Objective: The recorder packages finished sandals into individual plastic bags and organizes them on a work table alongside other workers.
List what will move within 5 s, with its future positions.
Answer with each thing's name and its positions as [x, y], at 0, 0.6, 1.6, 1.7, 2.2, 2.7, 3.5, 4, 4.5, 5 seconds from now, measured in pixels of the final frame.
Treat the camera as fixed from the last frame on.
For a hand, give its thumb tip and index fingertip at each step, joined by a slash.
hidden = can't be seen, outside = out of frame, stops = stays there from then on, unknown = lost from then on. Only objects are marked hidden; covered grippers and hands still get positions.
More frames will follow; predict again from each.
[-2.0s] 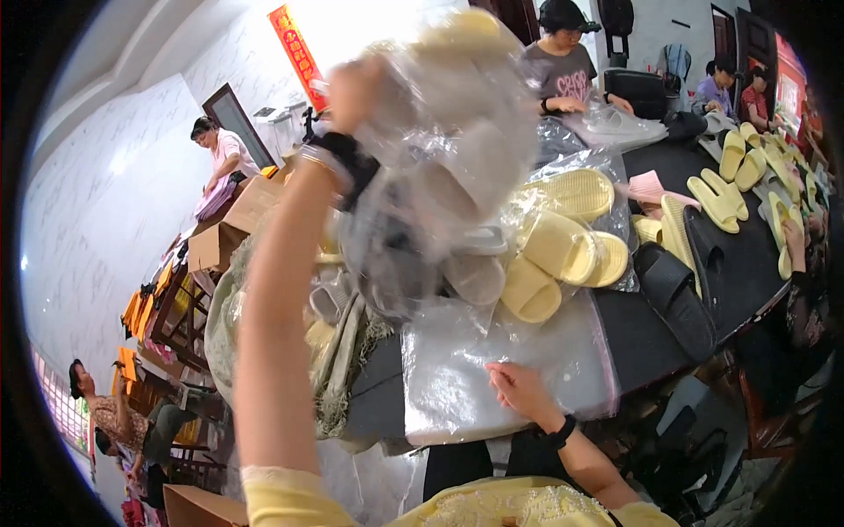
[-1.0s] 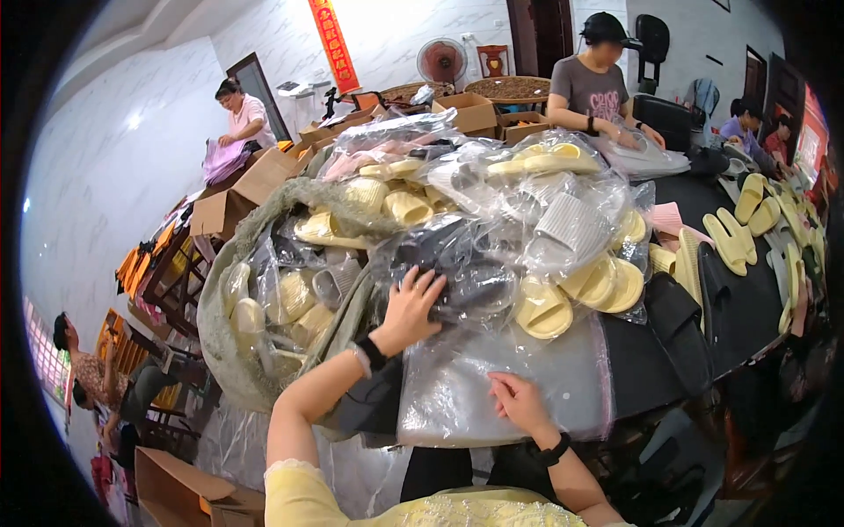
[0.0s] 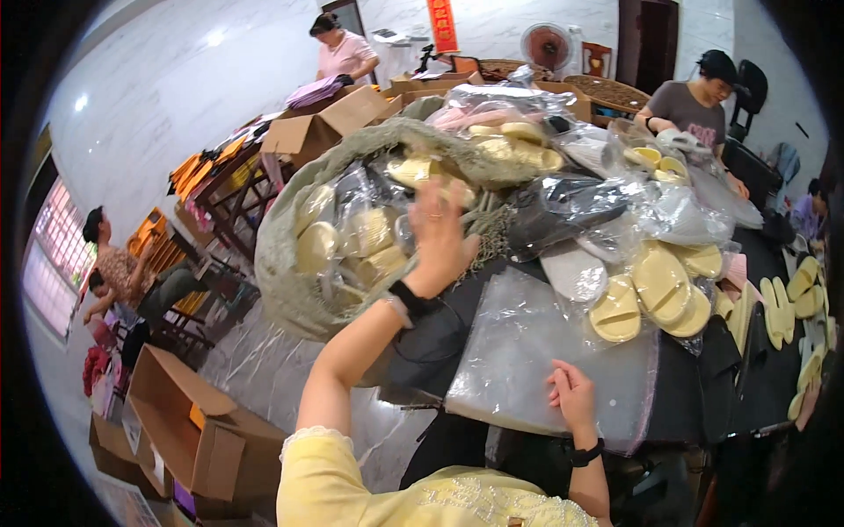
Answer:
bundle of bagged yellow and grey sandals: [346, 237] [354, 230] [375, 116] [443, 89] [590, 164] [583, 181] stops
bundle of bagged yellow, black and grey sandals: [419, 184] [419, 184] [419, 184] [419, 184] [419, 184] [419, 184] [419, 184] [443, 189] [432, 194] [423, 188]
green woven sack: [356, 231] [356, 231] [356, 231] [356, 231] [356, 231] [378, 239] [365, 243] [376, 242] stops
left hand: [474, 237]/[454, 184] [322, 247]/[321, 214] [360, 125]/[317, 92] [429, 104]/[392, 61] [615, 209]/[620, 170] [412, 234]/[392, 212] [354, 220]/[348, 214] [421, 171]/[376, 204] [407, 178]/[413, 196] [379, 158]/[381, 177]
right hand: [558, 373]/[553, 364] [554, 376]/[548, 366] [558, 373]/[552, 365] [556, 373]/[551, 365] [555, 373]/[549, 366] [560, 371]/[554, 364] [565, 376]/[559, 368] [560, 389]/[557, 381] [557, 384]/[552, 378] [556, 382]/[551, 376]

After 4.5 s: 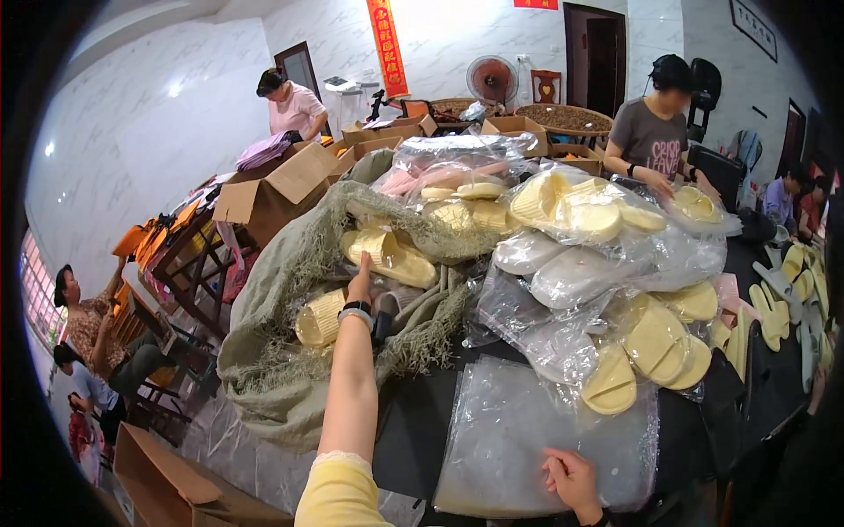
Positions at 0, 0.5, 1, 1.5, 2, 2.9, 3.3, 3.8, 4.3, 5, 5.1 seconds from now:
bundle of bagged yellow, black and grey sandals: [392, 270] [380, 267] [528, 208] [637, 220] [636, 202] stops
pair of yellow sandals: [320, 318] [320, 318] [320, 318] [320, 318] [320, 318] [320, 318] [320, 318] [320, 318] [356, 306] [426, 375] [494, 454]
clear plastic bag: hidden hidden hidden [346, 322] [346, 322] [346, 322] [346, 322] [346, 322] [356, 306] [491, 383] [526, 462]
left hand: [364, 250]/[373, 267] [329, 234]/[334, 253] [345, 176]/[395, 165] [639, 213]/[634, 238] [604, 329]/[594, 306] [518, 508]/[520, 461] [524, 507]/[521, 465] [443, 442]/[441, 420] [319, 309]/[307, 313] [282, 381]/[275, 342] [374, 400]/[391, 381]
right hand: [553, 461]/[547, 454] [552, 458]/[546, 453] [545, 454]/[539, 444] [551, 455]/[543, 444] [679, 405]/[676, 370] [739, 503]/[728, 447] [513, 406]/[502, 365] [487, 390]/[485, 391] [485, 394]/[476, 393] [572, 445]/[586, 374] [579, 470]/[599, 409]

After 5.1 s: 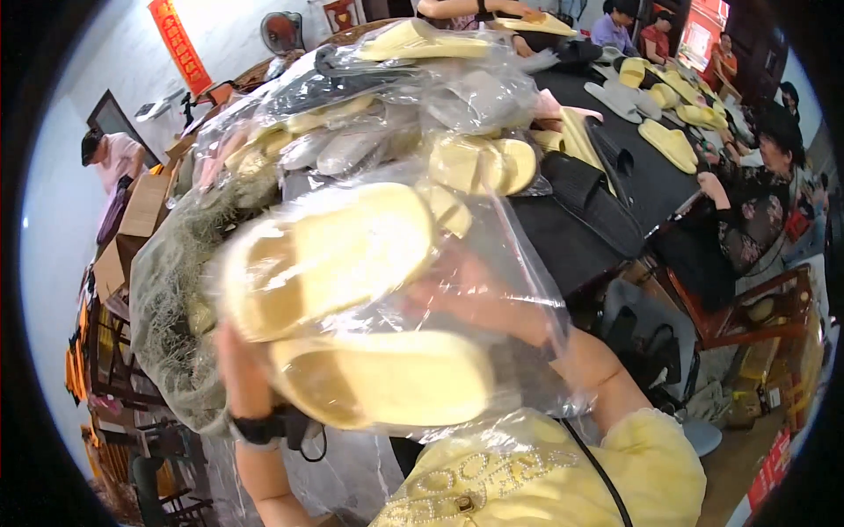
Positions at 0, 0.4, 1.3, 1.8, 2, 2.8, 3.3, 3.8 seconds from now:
pair of yellow sandals: [353, 314] [415, 315] [414, 319] [414, 316] [414, 320] [426, 315] [418, 314] [418, 314]
clear plastic bag: [389, 310] [434, 307] [432, 308] [429, 309] [431, 311] [438, 311] [430, 308] [430, 308]
black sandal: [591, 202] [591, 202] [588, 164] [570, 163] stops
left hand: [241, 319]/[249, 299] [330, 327]/[306, 311] [396, 394]/[335, 373] [348, 381]/[337, 379] [341, 378]/[336, 381] [347, 367]/[342, 378] [348, 376]/[331, 371] [385, 351]/[358, 325]
right hand: [425, 288]/[418, 230] [544, 261]/[531, 256] [584, 188]/[564, 166] [541, 282]/[537, 274] [528, 273]/[528, 269] [555, 312]/[565, 296] [569, 283]/[570, 269] [652, 461]/[662, 453]

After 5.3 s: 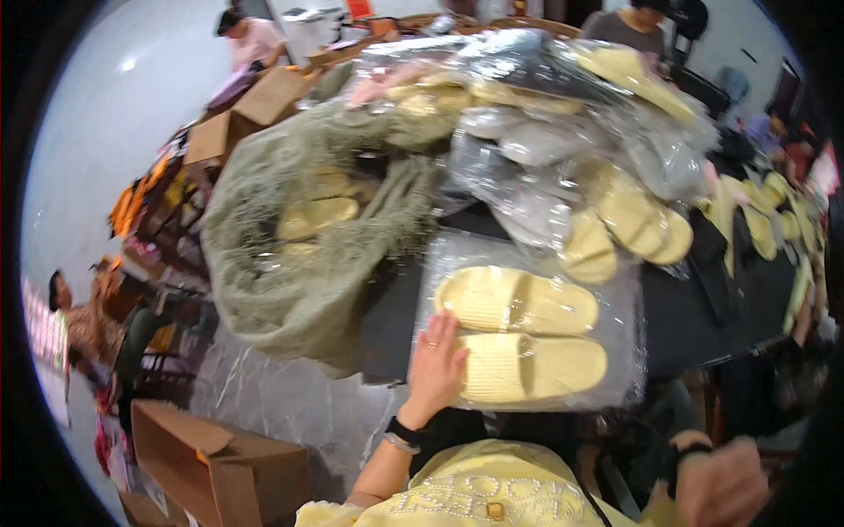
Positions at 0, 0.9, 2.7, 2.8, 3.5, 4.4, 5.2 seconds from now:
pair of yellow sandals: [521, 335] [521, 335] [664, 337] [676, 342] [582, 352] stops
left hand: [466, 350]/[456, 316] [473, 347]/[465, 313] [501, 371]/[469, 319] [501, 372]/[469, 319] [500, 369]/[479, 323] [471, 245]/[463, 242] [446, 224]/[443, 229]

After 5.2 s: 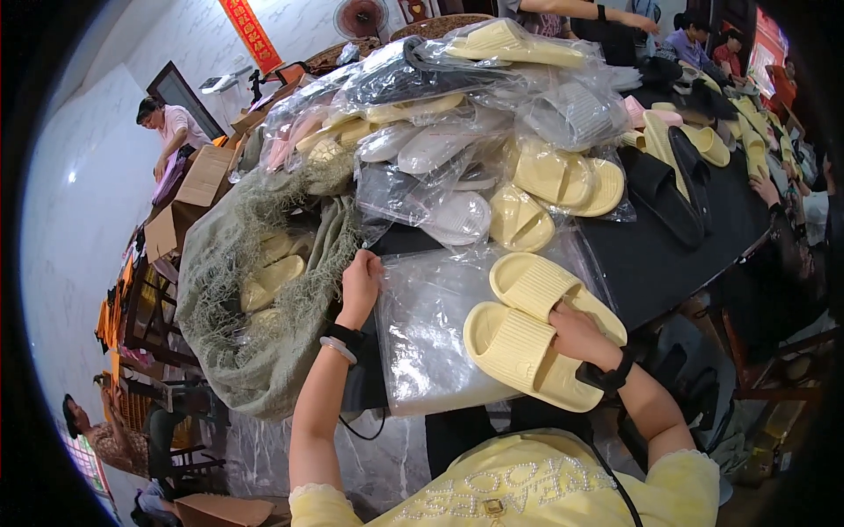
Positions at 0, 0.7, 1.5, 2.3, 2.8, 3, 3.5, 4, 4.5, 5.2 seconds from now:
pair of yellow sandals: [543, 329] [545, 329] [493, 372] [509, 336] [509, 334] [509, 334] [508, 335] [510, 330] [479, 347] [593, 304]
clear plastic bag: [477, 323] [478, 322] [496, 321] [494, 327] [501, 327] [502, 324] [496, 323] [492, 321] stops
left hand: [376, 257]/[375, 262] [376, 254]/[373, 267] [382, 255]/[383, 264] [396, 279]/[378, 261] [387, 255]/[388, 262] [387, 258]/[387, 264] [406, 306]/[400, 314] [412, 381]/[401, 370] [459, 394]/[450, 370] [461, 389]/[439, 359]
right hand: [549, 335]/[538, 311] [551, 334]/[540, 309] [504, 383]/[497, 371] [521, 337]/[513, 324] [553, 230]/[553, 226] [556, 226]/[556, 222] [529, 350]/[518, 325] [522, 338]/[515, 321] [491, 344]/[474, 334] [610, 306]/[605, 297]

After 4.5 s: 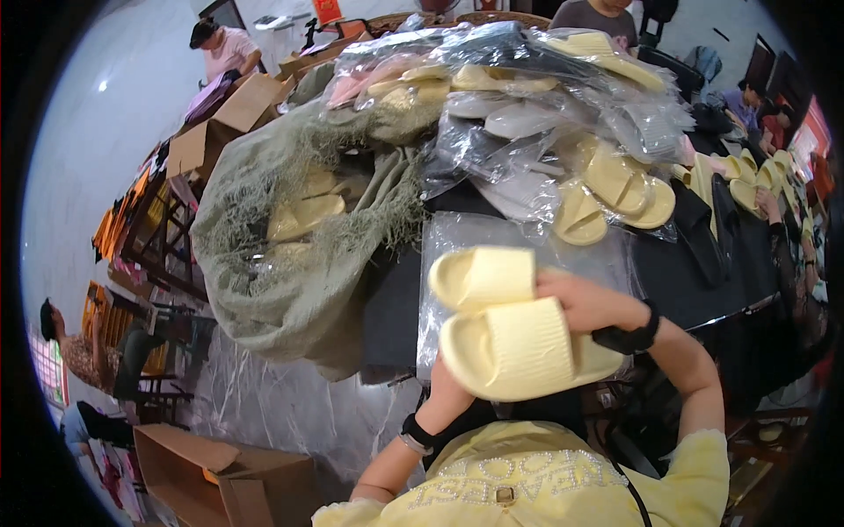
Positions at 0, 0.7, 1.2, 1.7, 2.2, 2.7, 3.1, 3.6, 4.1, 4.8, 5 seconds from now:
pair of yellow sandals: [517, 323] [615, 311] [668, 257] [686, 265] stops
bagged pair of yellow sandals: [626, 184] [626, 184] [626, 184] [626, 184] [631, 176] [753, 214] [577, 282] [572, 296] [577, 295] [544, 308] [543, 305]
left hand: [484, 368]/[483, 341] [486, 363]/[471, 328] [478, 360]/[463, 326] [484, 354]/[475, 329] [480, 345]/[469, 318] [481, 346]/[470, 319] [474, 341]/[466, 317] [476, 350]/[453, 322] [472, 363]/[452, 332] [436, 361]/[428, 353] [442, 362]/[430, 363]
right hand: [538, 319]/[522, 307] [634, 314]/[631, 305] [680, 248]/[683, 247] [686, 254]/[692, 240] [650, 171]/[657, 169] [764, 173]/[768, 167] [470, 375]/[470, 348] [630, 287]/[652, 255] [660, 266]/[650, 257] [620, 305]/[622, 287] [606, 308]/[605, 288]

